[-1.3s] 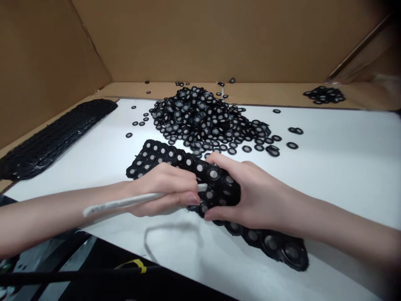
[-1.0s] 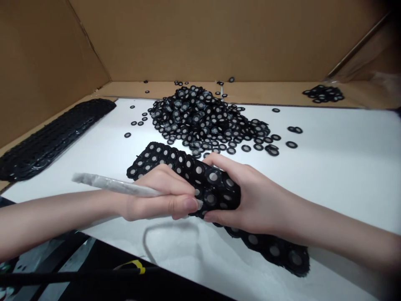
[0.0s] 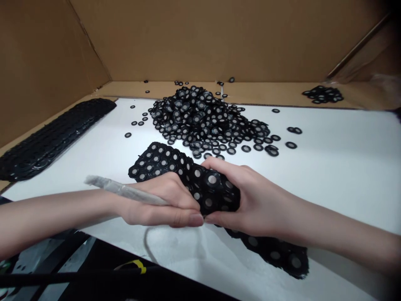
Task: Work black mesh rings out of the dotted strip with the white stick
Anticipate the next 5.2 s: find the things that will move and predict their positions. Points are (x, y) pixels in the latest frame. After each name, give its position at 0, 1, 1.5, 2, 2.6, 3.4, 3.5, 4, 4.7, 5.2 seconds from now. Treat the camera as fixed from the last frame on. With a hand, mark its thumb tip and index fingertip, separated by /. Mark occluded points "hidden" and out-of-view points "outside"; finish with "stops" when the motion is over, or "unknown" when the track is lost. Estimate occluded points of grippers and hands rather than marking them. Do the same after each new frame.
white stick: (144, 196) (158, 156) (163, 164) (151, 148) (157, 170) (158, 171) (156, 170) (147, 184) (146, 192) (139, 187)
black dotted strip of mesh rings: (216, 196) (218, 187) (219, 188) (219, 191) (220, 191) (219, 185) (219, 184) (222, 185) (221, 187) (221, 193)
left hand: (201, 219)/(167, 224) (202, 155)/(184, 175) (205, 163)/(183, 179) (197, 150)/(175, 173) (203, 169)/(178, 186) (205, 175)/(178, 188) (202, 171)/(177, 188) (201, 187)/(177, 206) (201, 195)/(173, 208) (197, 191)/(173, 209)
right hand: (207, 214)/(199, 183) (210, 166)/(211, 168) (212, 166)/(218, 172) (207, 175)/(212, 166) (209, 176)/(212, 170) (206, 183)/(209, 169) (205, 187)/(209, 167) (206, 192)/(217, 175) (210, 190)/(215, 178) (209, 206)/(213, 183)

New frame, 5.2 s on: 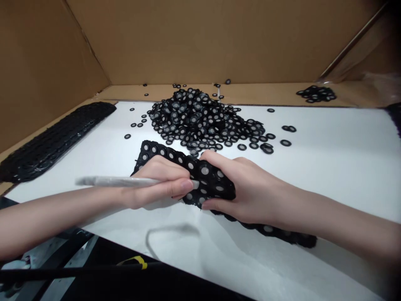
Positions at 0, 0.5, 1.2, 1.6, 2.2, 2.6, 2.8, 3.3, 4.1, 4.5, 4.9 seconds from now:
white stick: (138, 182) (141, 187) (142, 191) (148, 176) (157, 154) (157, 156) (157, 156) (155, 156) (146, 171) (150, 172) (151, 170)
left hand: (194, 185)/(171, 204) (195, 196)/(170, 214) (196, 204)/(167, 210) (199, 190)/(166, 209) (194, 151)/(180, 169) (196, 151)/(178, 169) (196, 152)/(177, 169) (196, 151)/(179, 168) (196, 168)/(175, 185) stops
right hand: (206, 202)/(210, 179) (203, 202)/(202, 176) (202, 203)/(200, 176) (202, 199)/(198, 170) (207, 155)/(205, 157) (208, 156)/(209, 157) (208, 156)/(209, 158) (208, 157)/(207, 158) (206, 167)/(208, 158) (206, 167)/(208, 158) (205, 171)/(207, 161)

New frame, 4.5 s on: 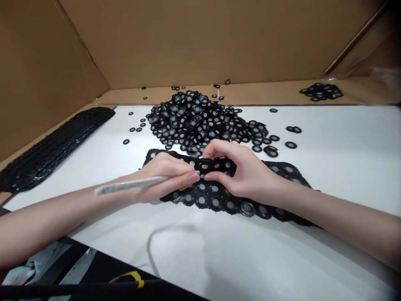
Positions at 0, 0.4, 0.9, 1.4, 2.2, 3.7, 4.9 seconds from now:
white stick: (148, 181) (149, 179) (138, 194) (141, 195) (141, 196) (142, 201) (157, 159)
black dotted strip of mesh rings: (223, 192) (224, 195) (226, 186) (227, 187) (228, 186) (228, 198) (235, 196)
left hand: (196, 175)/(176, 191) (196, 177)/(176, 194) (192, 191)/(173, 211) (197, 195)/(173, 212) (198, 195)/(172, 213) (201, 214)/(167, 217) (193, 158)/(188, 177)
right hand: (208, 172)/(209, 164) (207, 177)/(208, 167) (208, 193)/(207, 169) (208, 194)/(208, 172) (209, 194)/(209, 172) (210, 211)/(203, 186) (205, 166)/(211, 166)

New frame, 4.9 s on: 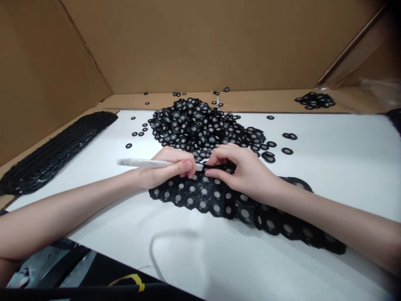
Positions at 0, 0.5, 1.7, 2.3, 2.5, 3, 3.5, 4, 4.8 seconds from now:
white stick: (160, 164) (160, 169) (154, 174) (158, 172) (160, 174) (151, 167) (151, 189) (152, 189) (146, 198)
black dotted strip of mesh rings: (235, 200) (236, 200) (238, 201) (237, 202) (238, 203) (239, 202) (241, 203) (242, 204) (238, 201)
left hand: (196, 163)/(190, 181) (198, 166)/(190, 183) (199, 171)/(183, 193) (203, 173)/(181, 190) (205, 176)/(179, 192) (192, 164)/(175, 186) (199, 187)/(179, 206) (200, 192)/(175, 207) (199, 201)/(178, 221)
right hand: (206, 170)/(212, 171) (207, 170)/(215, 172) (205, 179)/(211, 172) (207, 179)/(211, 174) (205, 178)/(211, 175) (205, 189)/(207, 173) (209, 190)/(214, 177) (208, 193)/(211, 178) (205, 206)/(195, 168)

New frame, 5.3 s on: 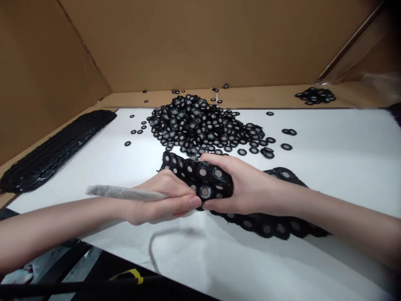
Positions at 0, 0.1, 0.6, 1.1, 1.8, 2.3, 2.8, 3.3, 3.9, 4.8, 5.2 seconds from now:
white stick: (144, 196) (145, 196) (146, 161) (154, 156) (157, 164) (139, 174) (141, 178) (145, 181) (137, 187) (141, 185) (139, 193)
black dotted strip of mesh rings: (237, 196) (237, 196) (242, 199) (238, 194) (235, 197) (234, 197) (233, 198) (236, 201) (240, 200) (241, 202) (241, 204)
left hand: (200, 199)/(172, 218) (201, 201)/(172, 219) (185, 164)/(163, 189) (192, 153)/(177, 173) (195, 162)/(175, 179) (185, 170)/(168, 193) (187, 173)/(168, 194) (187, 177)/(170, 196) (184, 184)/(169, 203) (189, 188)/(163, 206) (185, 184)/(170, 203)
right hand: (204, 203)/(193, 164) (203, 204)/(192, 166) (207, 202)/(196, 156) (199, 162)/(199, 162) (208, 165)/(201, 166) (195, 178)/(197, 164) (201, 177)/(199, 166) (197, 181)/(197, 169) (194, 192)/(196, 165) (195, 190)/(194, 173) (192, 200)/(187, 167)

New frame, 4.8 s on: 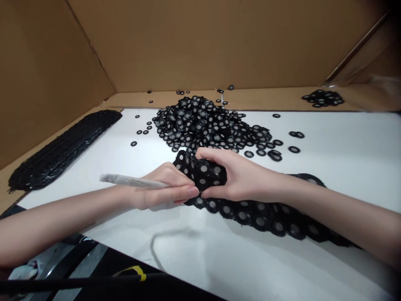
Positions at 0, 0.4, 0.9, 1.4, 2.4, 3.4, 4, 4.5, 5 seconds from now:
white stick: (150, 185) (149, 193) (148, 184) (151, 186) (146, 163) (152, 166) (148, 178) (141, 163) (140, 168)
left hand: (198, 189)/(171, 206) (195, 185)/(178, 203) (197, 189)/(174, 209) (199, 201)/(170, 212) (188, 156)/(176, 181) (192, 166)/(171, 185) (190, 173)/(176, 193) (184, 156)/(172, 183) (186, 161)/(172, 189)
right hand: (202, 191)/(202, 174) (199, 201)/(194, 167) (199, 203)/(194, 171) (201, 201)/(191, 171) (200, 173)/(202, 169) (199, 169)/(204, 172) (201, 164)/(203, 168) (201, 163)/(203, 167) (207, 162)/(213, 164)

